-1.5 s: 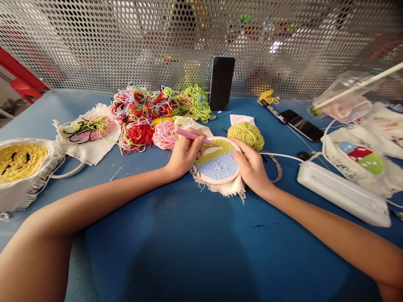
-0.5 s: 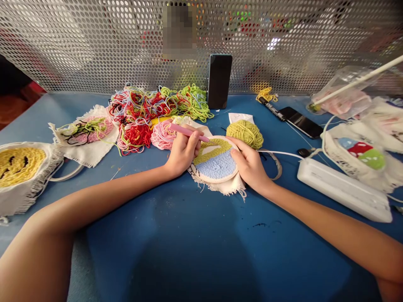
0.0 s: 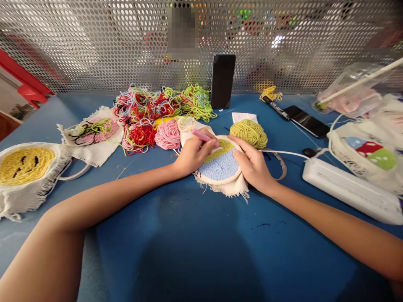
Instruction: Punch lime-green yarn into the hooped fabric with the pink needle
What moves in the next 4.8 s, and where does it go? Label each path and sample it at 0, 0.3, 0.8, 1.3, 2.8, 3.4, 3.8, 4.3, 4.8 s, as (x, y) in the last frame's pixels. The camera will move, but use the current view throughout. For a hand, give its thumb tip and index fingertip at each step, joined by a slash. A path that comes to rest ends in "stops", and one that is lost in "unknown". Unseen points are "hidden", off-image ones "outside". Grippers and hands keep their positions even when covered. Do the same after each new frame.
pink punch needle: (205, 138) (207, 138) (192, 130) (195, 131) (196, 132) (204, 138) (193, 130) (201, 137) (210, 141)
left hand: (216, 141)/(219, 147) (218, 141)/(220, 147) (201, 129)/(204, 135) (204, 131)/(207, 137) (208, 133)/(210, 141) (217, 141)/(219, 147) (207, 129)/(207, 139) (217, 142)/(217, 149) (222, 149)/(221, 154)

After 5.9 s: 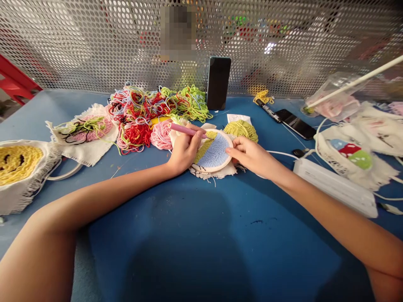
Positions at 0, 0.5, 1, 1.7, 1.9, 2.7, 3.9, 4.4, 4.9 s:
pink punch needle: (188, 131) (185, 125) (186, 128) (188, 130) (194, 129) (199, 130) (220, 106) stops
embroidery hoop with blue and lime stitched fabric: (212, 151) (217, 149) (220, 148) (219, 149) (218, 150) (221, 148) (258, 139) (271, 146) (277, 157)
loose lime-green yarn strand: hidden hidden hidden hidden hidden hidden (160, 73) (153, 72) (176, 133)
left hand: (201, 132)/(205, 136) (200, 125)/(203, 133) (200, 129)/(202, 134) (203, 132)/(205, 136) (207, 136)/(209, 140) (198, 138)/(210, 133) (149, 77)/(157, 74) (112, 50)/(122, 56) outside/(99, 12)
right hand: (226, 149)/(231, 151) (233, 142)/(238, 144) (236, 138)/(240, 140) (235, 139)/(236, 141) (234, 141)/(234, 142) (236, 137)/(233, 136) (264, 121)/(258, 117) (266, 127)/(259, 123) (265, 131)/(255, 130)

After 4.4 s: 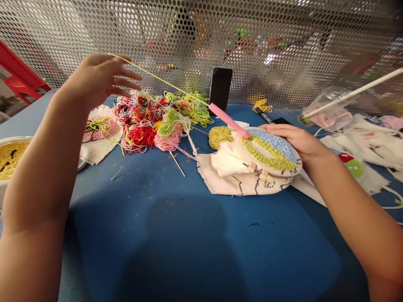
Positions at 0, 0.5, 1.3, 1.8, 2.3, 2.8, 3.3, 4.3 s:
pink punch needle: (229, 121) (229, 121) (213, 138) (206, 148) (203, 149) (196, 144) (192, 143) (190, 143)
embroidery hoop with blue and lime stitched fabric: (268, 152) (273, 162) (248, 165) (232, 163) (231, 159) (227, 158) stops
loose lime-green yarn strand: (161, 80) (173, 134) stops
left hand: (126, 59)/(133, 64) outside/(118, 27) (217, 139)/(215, 145) (216, 148)/(216, 157) (213, 148)/(211, 151) (205, 141)/(203, 146) (200, 141)/(199, 143) (197, 142)/(195, 142)
right hand: (264, 134)/(257, 130) (263, 137)/(253, 136) (247, 140)/(240, 140) (243, 125)/(242, 128) (249, 155)/(244, 151) (242, 146)/(235, 142) stops

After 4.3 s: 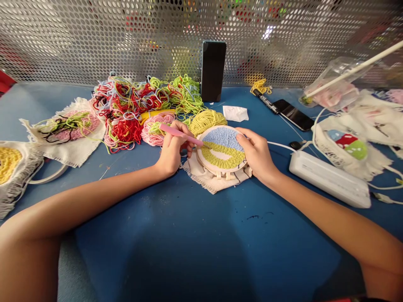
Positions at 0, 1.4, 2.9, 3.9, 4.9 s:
pink punch needle: (181, 135) (180, 135) (192, 140) (182, 140) (187, 142)
left hand: (188, 135)/(186, 135) (186, 132)/(184, 135) (200, 139)/(198, 141) (191, 137)/(189, 140) (199, 143)/(198, 145)

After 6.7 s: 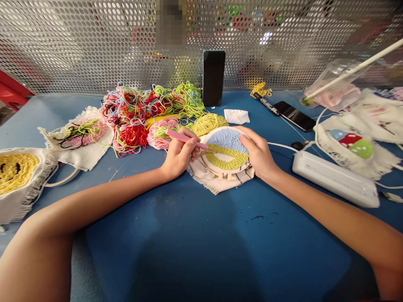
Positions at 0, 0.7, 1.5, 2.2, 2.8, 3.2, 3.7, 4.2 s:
pink punch needle: (187, 140) (190, 141) (201, 151) (189, 142) (207, 156) (194, 144) (189, 140) (189, 142)
left hand: (197, 138)/(195, 143) (200, 140)/(198, 144) (212, 156)/(217, 157) (199, 141)/(201, 146) (217, 161)/(221, 161) (205, 146)/(210, 150) (200, 141)/(200, 145) (199, 142)/(201, 145)

